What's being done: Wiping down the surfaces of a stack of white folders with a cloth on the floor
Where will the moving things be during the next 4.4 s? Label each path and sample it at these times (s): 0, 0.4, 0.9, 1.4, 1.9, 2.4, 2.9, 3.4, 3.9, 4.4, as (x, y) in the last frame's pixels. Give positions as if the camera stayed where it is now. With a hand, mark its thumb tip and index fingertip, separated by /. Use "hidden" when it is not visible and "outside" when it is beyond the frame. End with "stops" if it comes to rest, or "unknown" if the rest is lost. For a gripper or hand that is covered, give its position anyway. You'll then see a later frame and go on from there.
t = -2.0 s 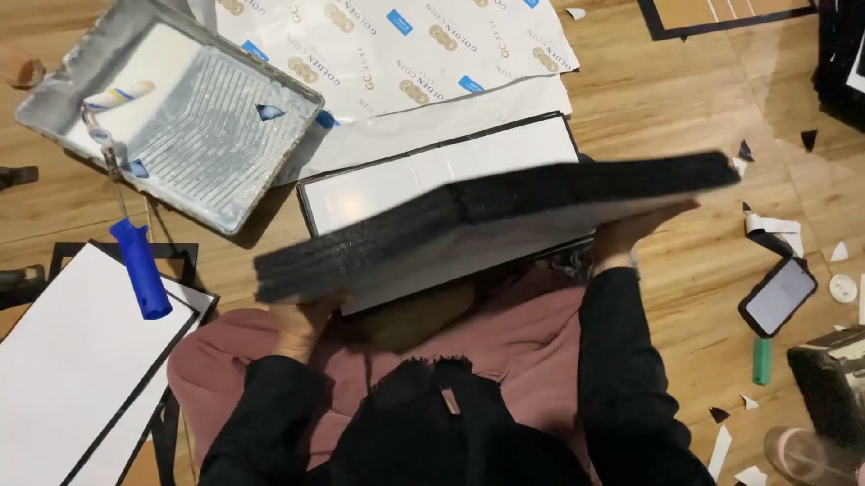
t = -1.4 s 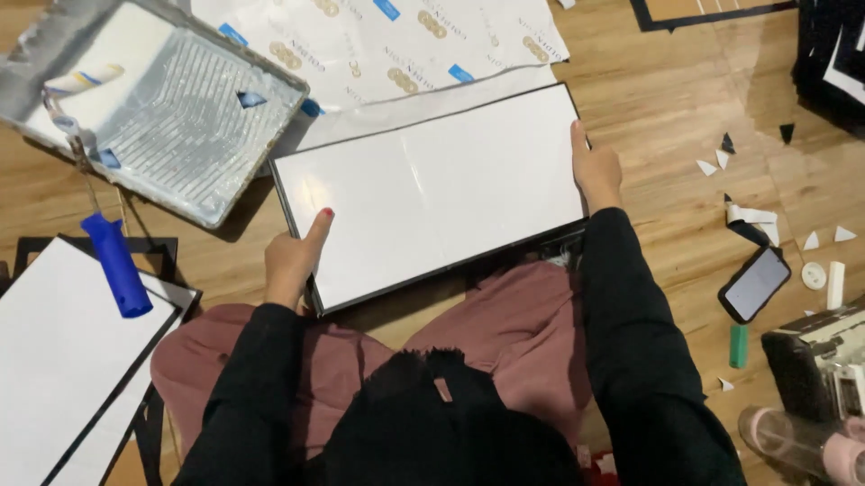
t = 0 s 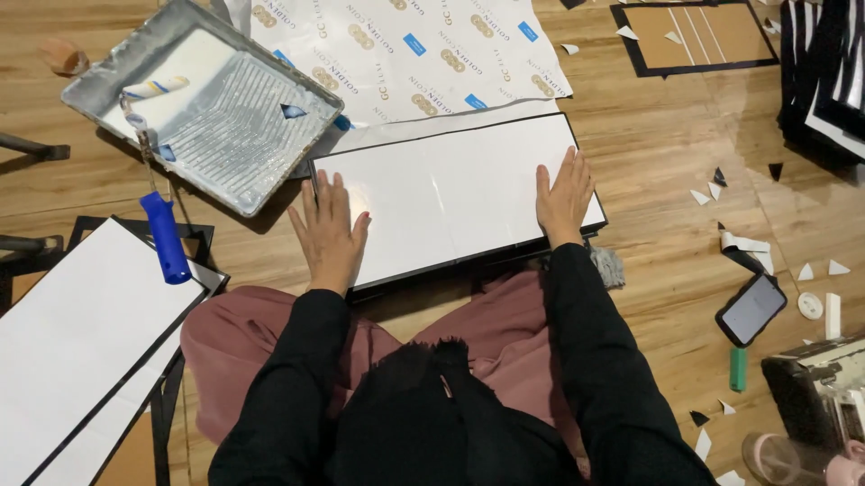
stack of white black-edged folders: (457, 200) (459, 202) (459, 202) (457, 202) (456, 215) (461, 237) (461, 205) (457, 206) (452, 196) (452, 196)
left hand: (366, 210)/(334, 178) (381, 219)/(355, 184) unknown
right hand: (541, 166)/(571, 149) (535, 170)/(567, 153) (534, 174)/(566, 156) (545, 180)/(589, 175) (582, 187)/(596, 199) (598, 234)/(612, 235) (581, 176)/(608, 168) (562, 190)/(587, 178) (562, 118)/(622, 78) (474, 169)/(496, 130)

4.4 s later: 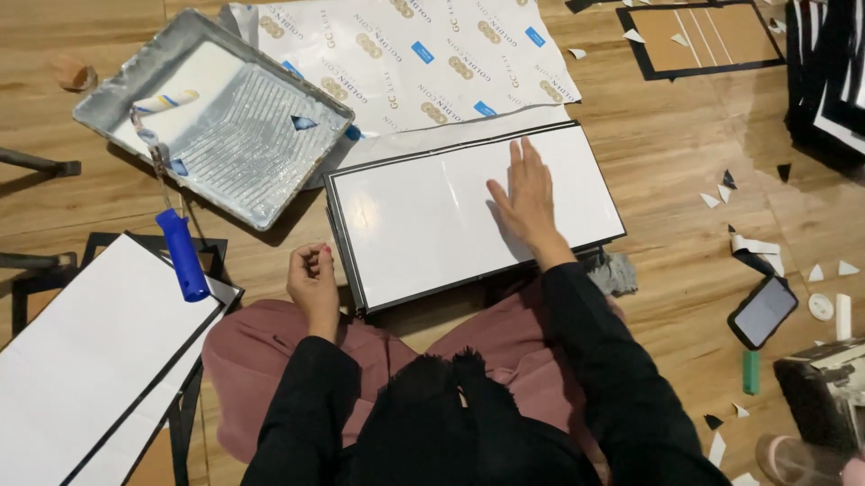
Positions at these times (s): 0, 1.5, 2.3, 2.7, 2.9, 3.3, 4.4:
stack of white black-edged folders: (474, 216) (465, 231) (470, 264) (470, 267) (474, 276) (472, 282) (495, 241)
left hand: (322, 248)/(321, 249) (344, 242)/(336, 231) (343, 249)/(342, 261) (342, 254)/(338, 265) (341, 257)/(339, 271) (342, 258)/(342, 276) (339, 263)/(326, 255)
right hand: (489, 185)/(509, 146) (576, 203)/(605, 207) (616, 225)/(619, 242) (614, 229)/(610, 248) (626, 248)/(619, 267) (625, 253)/(620, 270) (665, 209)/(680, 206)

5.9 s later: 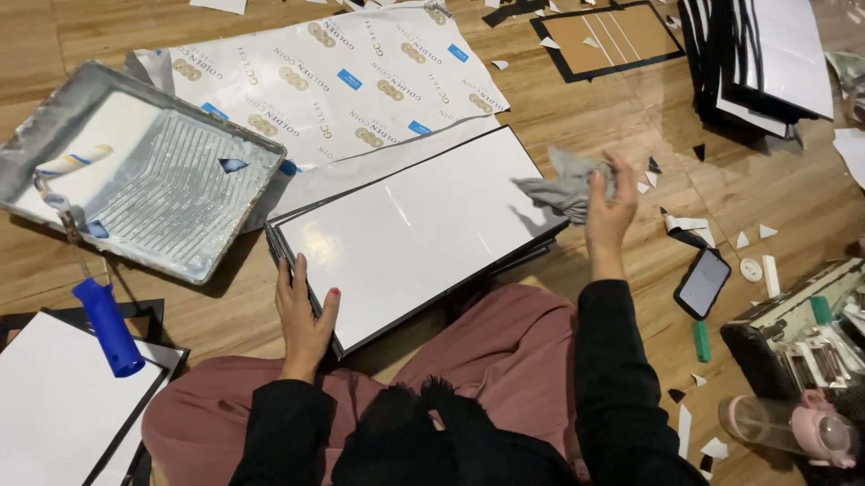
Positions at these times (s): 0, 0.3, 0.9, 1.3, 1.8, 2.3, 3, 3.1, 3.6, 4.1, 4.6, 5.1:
grey cloth: (565, 186) (459, 203) (473, 230) (524, 203) (393, 288) (409, 231) (430, 276) (413, 248) (415, 237) (411, 180) (464, 271) (418, 159)
right hand: (592, 175)/(598, 158) (431, 216)/(448, 183) (460, 248)/(458, 224) (513, 214)/(522, 195) (378, 314)/(365, 284) (407, 237)/(406, 230) (429, 276)/(429, 269) (410, 251)/(412, 243) (416, 242)/(419, 237) (415, 186)/(417, 180) (464, 273)/(467, 267) (425, 163)/(426, 158)

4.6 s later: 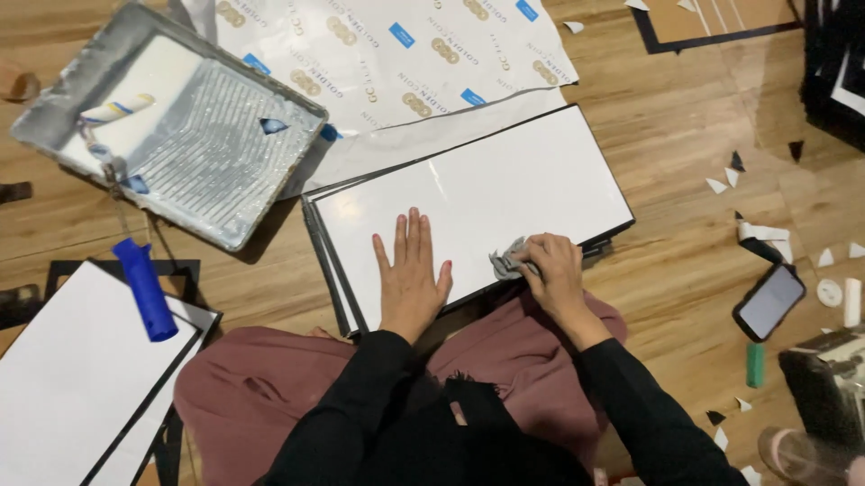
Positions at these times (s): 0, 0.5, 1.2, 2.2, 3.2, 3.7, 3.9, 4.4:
grey cloth: (512, 259) (478, 131) (544, 247) (548, 238) (593, 168) (366, 182) (345, 207) (590, 156)
right hand: (513, 263)/(517, 256) (485, 136)/(487, 130) (545, 255)/(549, 244) (545, 241)/(547, 233) (588, 180)/(591, 158) (340, 209)/(335, 173) (338, 230)/(323, 194) (588, 171)/(598, 145)

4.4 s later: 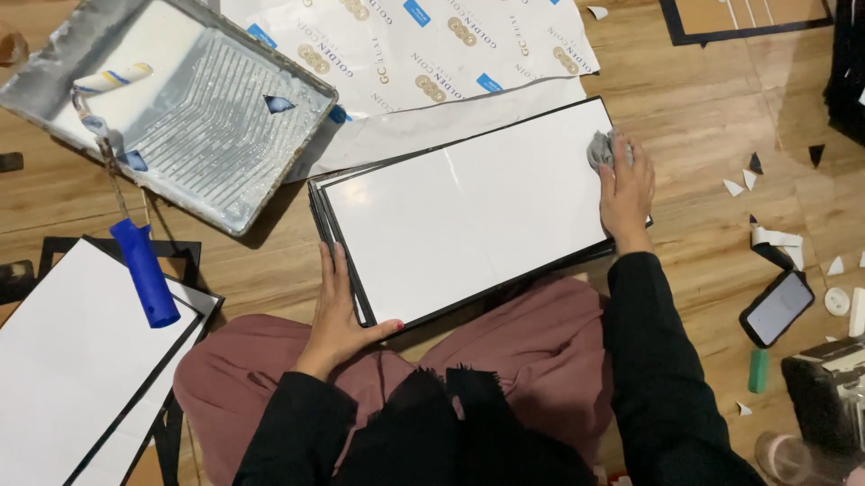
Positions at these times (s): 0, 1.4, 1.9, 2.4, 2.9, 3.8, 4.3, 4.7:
grey cloth: (604, 151) (606, 188) (625, 229) (648, 333) (693, 340) (663, 267) (353, 228) (557, 158)
stack of white black-edged folders: (476, 216) (468, 205) (468, 214) (468, 212) (445, 231) (469, 224) (475, 221) (472, 228)
white black-edged folder: (482, 212) (475, 195) (476, 218) (502, 265) (614, 222) (665, 214) stops
left hand: (403, 325)/(334, 238) (388, 318)/(337, 251) (376, 305)/(330, 247) (379, 313)/(360, 261) (370, 302)/(339, 255) (359, 291)/(320, 250) (352, 282)/(325, 249) (350, 280)/(320, 246)
right hand: (601, 167)/(613, 140) (607, 196)/(629, 180) (614, 223)/(636, 225) (646, 323)/(647, 319) (706, 335)/(701, 336) (682, 262)/(677, 254) (345, 250)/(332, 216) (550, 173)/(561, 142)

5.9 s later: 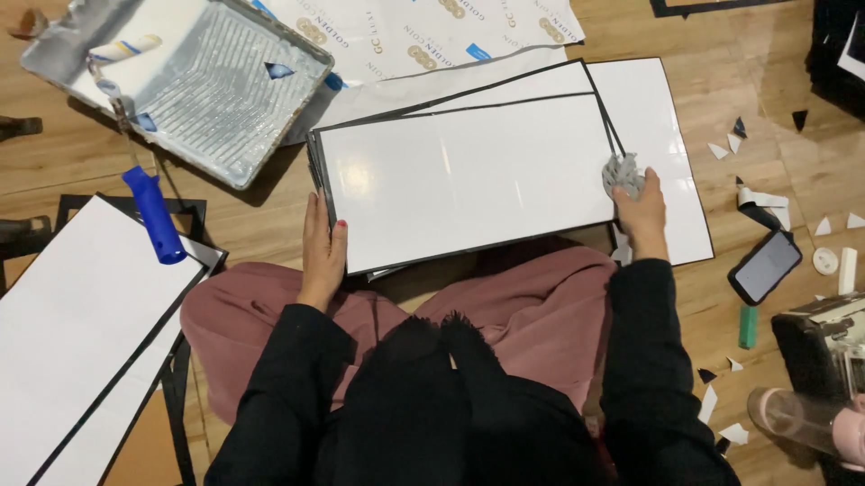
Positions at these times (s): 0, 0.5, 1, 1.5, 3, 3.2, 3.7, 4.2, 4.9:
grey cloth: (623, 175) (710, 231) (661, 271) (654, 267) (504, 173) (581, 144) (457, 132) (487, 79) (362, 150)
stack of white black-edged folders: (464, 182) (416, 196) (465, 170) (466, 168) (463, 166) (457, 163) (465, 168) (465, 157) (473, 164)
white black-edged folder: (466, 182) (566, 170) (652, 181) (647, 169) (646, 156) stops
left hand: (340, 221)/(320, 188) (360, 235)/(343, 196) (372, 233)/(345, 189) (371, 234)/(342, 189) (360, 223)/(328, 187) (362, 222)/(327, 187) (362, 226)/(328, 189) (358, 220)/(325, 184) (367, 229)/(328, 187)
right hand: (618, 188)/(651, 167) (698, 242)/(703, 231) (667, 248)/(683, 269) (652, 263)/(677, 278) (497, 198)/(498, 164) (576, 163)/(590, 133) (445, 153)/(446, 118) (483, 99)/(480, 66) (339, 190)/(324, 162)

